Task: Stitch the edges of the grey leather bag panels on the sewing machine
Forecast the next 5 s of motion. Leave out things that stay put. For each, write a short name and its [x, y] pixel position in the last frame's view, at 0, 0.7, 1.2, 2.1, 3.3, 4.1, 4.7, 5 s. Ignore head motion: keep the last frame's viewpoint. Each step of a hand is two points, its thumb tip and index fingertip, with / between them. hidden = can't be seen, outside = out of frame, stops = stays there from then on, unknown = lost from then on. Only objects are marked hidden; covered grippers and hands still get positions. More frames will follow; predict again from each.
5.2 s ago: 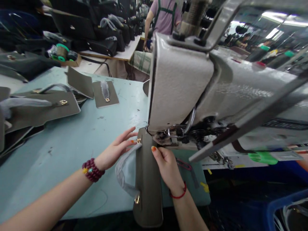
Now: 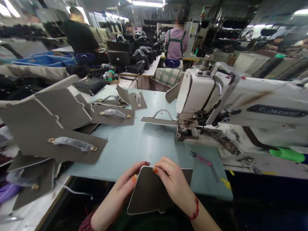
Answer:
grey leather panel with handle: [153, 191] [169, 174] [176, 170] [166, 174] [166, 171] [168, 169] [171, 173] [173, 181]
left hand: [141, 175]/[148, 166] [142, 170]/[152, 168] [159, 186]/[158, 170] [157, 165]/[159, 163] [152, 166]/[153, 169] [158, 168]/[159, 170] [163, 173]/[165, 176] [167, 178]/[169, 181]
right hand: [154, 167]/[151, 173] [146, 193]/[153, 168] [161, 184]/[157, 177] [170, 165]/[164, 158] [169, 162]/[165, 165] [167, 161]/[163, 162] [171, 168]/[167, 170] [173, 176]/[168, 176]

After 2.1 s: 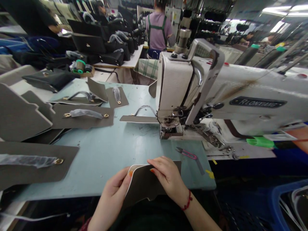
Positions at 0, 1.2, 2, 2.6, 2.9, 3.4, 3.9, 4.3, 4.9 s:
grey leather panel with handle: [146, 182] [147, 180] [148, 179] [151, 184] [153, 192] [149, 186] [141, 175] [137, 153] [153, 133]
left hand: [137, 173]/[140, 168] [132, 173]/[133, 177] [139, 175]/[140, 178] [143, 182]/[144, 186] [147, 187]/[149, 192] [122, 188]/[124, 196] [145, 206]/[143, 192] [146, 167]/[149, 166] [159, 127]/[157, 125]
right hand: [153, 168]/[146, 162] [150, 167]/[147, 170] [148, 167]/[143, 168] [150, 176]/[146, 179] [153, 186]/[148, 187] [165, 175]/[162, 179] [152, 186]/[156, 200] [150, 172]/[144, 178] [159, 133]/[155, 142]

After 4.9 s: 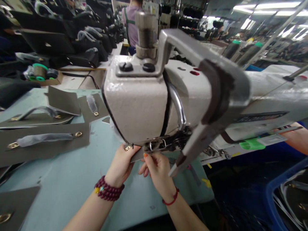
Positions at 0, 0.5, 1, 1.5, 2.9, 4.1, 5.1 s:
grey leather panel with handle: [136, 153] [137, 152] [136, 148] [134, 147] hidden [126, 168] [126, 168]
pink thread snips: [187, 167] [187, 167] [187, 167] [187, 167] [187, 167] [187, 163] [155, 173]
left hand: [143, 145]/[141, 141] [146, 145]/[146, 140] [144, 152]/[141, 156] [144, 151]/[144, 152] unknown
right hand: [144, 152]/[140, 163] [147, 152]/[142, 166] [146, 155]/[142, 167] [146, 152]/[140, 163] [151, 163]/[145, 172] [192, 169]/[185, 164] [156, 177]/[155, 182]

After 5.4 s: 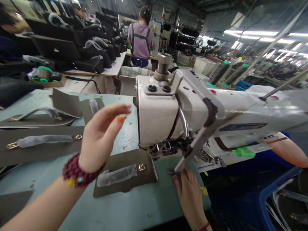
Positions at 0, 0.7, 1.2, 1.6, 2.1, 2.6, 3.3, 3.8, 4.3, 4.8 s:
grey leather panel with handle: [125, 173] [89, 169] [83, 166] [86, 166] [92, 168] [99, 170] [98, 169] [96, 168] [99, 156] [113, 157]
pink thread snips: [174, 173] [183, 174] stops
left hand: [121, 123]/[126, 119] [132, 170]/[140, 155] [135, 170]/[146, 158] [135, 170]/[143, 158] [136, 168]/[133, 159] [132, 166]/[130, 156] [143, 166]/[138, 158] [142, 162]/[139, 158] unknown
right hand: [178, 176]/[178, 172] [148, 166]/[140, 161] [148, 165]/[137, 167] [148, 165]/[141, 169] [152, 162]/[142, 167] [157, 170]/[147, 168] [149, 171]/[144, 181] [149, 168]/[142, 172] [149, 159]/[142, 166] [149, 153]/[144, 170]

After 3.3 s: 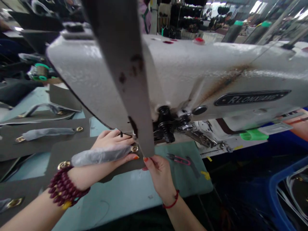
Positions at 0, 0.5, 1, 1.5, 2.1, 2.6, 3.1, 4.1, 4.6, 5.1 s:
grey leather panel with handle: [96, 157] [94, 156] [95, 144] [110, 145] [111, 154] [111, 152] [107, 148] [119, 174] [118, 173] [135, 182]
right hand: [144, 157]/[140, 167] [145, 155]/[138, 159] [143, 146]/[138, 153] [143, 140]/[140, 157] [144, 142]/[144, 157] [147, 154]/[143, 165] [143, 158]/[139, 170] [151, 149]/[148, 158] [136, 144]/[135, 159] [142, 146]/[152, 159]

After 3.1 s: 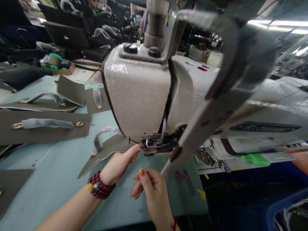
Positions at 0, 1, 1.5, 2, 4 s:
grey leather panel with handle: [107, 151] [115, 181] [114, 180] [131, 193] [132, 181]
left hand: [139, 144]/[130, 158] [140, 168]/[144, 175] unknown
right hand: [143, 167]/[135, 179] [151, 159]/[146, 167] [137, 151]/[133, 166] [143, 153]/[150, 169] [146, 157]/[145, 173]

